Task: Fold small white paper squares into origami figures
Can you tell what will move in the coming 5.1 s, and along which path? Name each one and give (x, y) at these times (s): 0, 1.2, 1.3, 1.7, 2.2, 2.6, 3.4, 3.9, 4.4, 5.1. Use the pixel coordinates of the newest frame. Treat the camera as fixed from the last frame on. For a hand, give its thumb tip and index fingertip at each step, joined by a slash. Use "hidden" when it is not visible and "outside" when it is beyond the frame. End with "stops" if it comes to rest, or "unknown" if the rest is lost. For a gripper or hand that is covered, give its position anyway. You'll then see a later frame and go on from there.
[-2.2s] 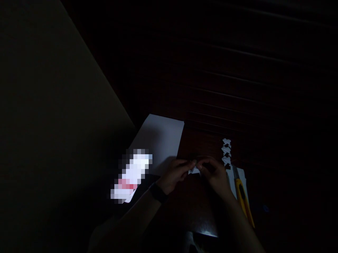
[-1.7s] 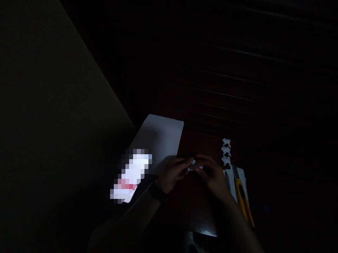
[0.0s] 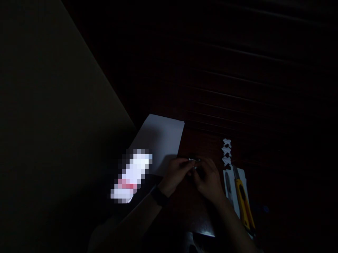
right hand: (196, 170)/(193, 167) (197, 167)/(194, 164) (197, 167)/(194, 164) (197, 169)/(195, 167) (198, 170)/(195, 170) (197, 171)/(195, 168) (194, 170)/(196, 172) (198, 165)/(197, 159) stops

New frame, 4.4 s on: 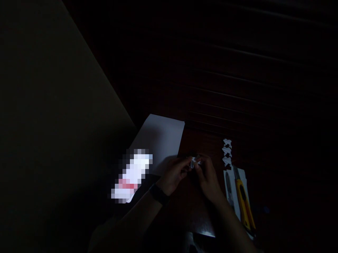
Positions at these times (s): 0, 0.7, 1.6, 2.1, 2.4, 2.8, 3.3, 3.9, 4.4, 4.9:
right hand: (198, 165)/(197, 161) (195, 167)/(197, 160) (195, 166)/(197, 161) (195, 166)/(197, 162) (196, 166)/(197, 161) (201, 163)/(201, 160) (203, 167)/(196, 160) (200, 172)/(195, 164) (200, 166)/(198, 158) (201, 166)/(200, 163)

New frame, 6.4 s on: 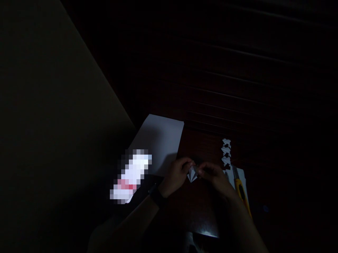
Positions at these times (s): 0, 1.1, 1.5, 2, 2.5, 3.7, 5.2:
right hand: (198, 170)/(198, 172) (198, 164)/(199, 162) stops

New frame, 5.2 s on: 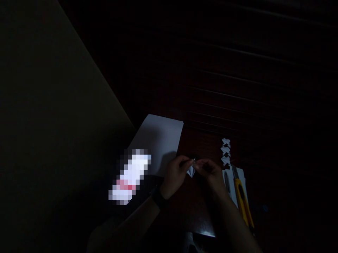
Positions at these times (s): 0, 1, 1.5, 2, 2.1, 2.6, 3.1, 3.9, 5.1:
left hand: (193, 161)/(193, 163) (193, 162)/(193, 164) (193, 163)/(194, 165) (194, 164)/(196, 164) (194, 163)/(196, 162) (195, 163)/(194, 164) (197, 166)/(197, 164) (195, 162)/(195, 166) (195, 163)/(197, 168)

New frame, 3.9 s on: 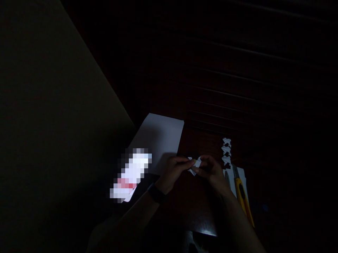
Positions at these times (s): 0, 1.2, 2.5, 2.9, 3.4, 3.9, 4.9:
left hand: (195, 161)/(196, 165) (196, 162)/(198, 167) (198, 170)/(195, 160) (199, 167)/(201, 166) (198, 164)/(196, 169) (195, 162)/(196, 166) (195, 162)/(195, 161)
right hand: (196, 169)/(200, 159) (196, 167)/(200, 157) (201, 165)/(202, 164) (201, 164)/(204, 166) (199, 165)/(201, 167) (199, 166)/(201, 164) (198, 166)/(200, 160)

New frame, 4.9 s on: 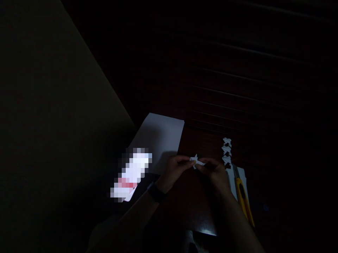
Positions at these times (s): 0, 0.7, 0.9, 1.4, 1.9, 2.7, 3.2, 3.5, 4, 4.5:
small white folded paper figure: (196, 162) (199, 164) (199, 163) (198, 163) (194, 169) (193, 168) (194, 166) (194, 165) (196, 163) (201, 163)
left hand: (195, 162)/(196, 161) (198, 171)/(196, 159) (198, 169)/(195, 158) (195, 167)/(196, 157) (193, 159)/(191, 167) (194, 162)/(190, 167) (193, 160)/(193, 165) (192, 160)/(193, 161) (194, 162)/(194, 161) (194, 159)/(196, 168)
right hand: (198, 166)/(200, 160) (200, 168)/(204, 157) (199, 167)/(203, 157) (199, 168)/(200, 164) (197, 170)/(192, 171) (197, 172)/(191, 166) (194, 171)/(191, 165) (192, 172)/(192, 163) (194, 168)/(196, 166) (200, 164)/(206, 152)

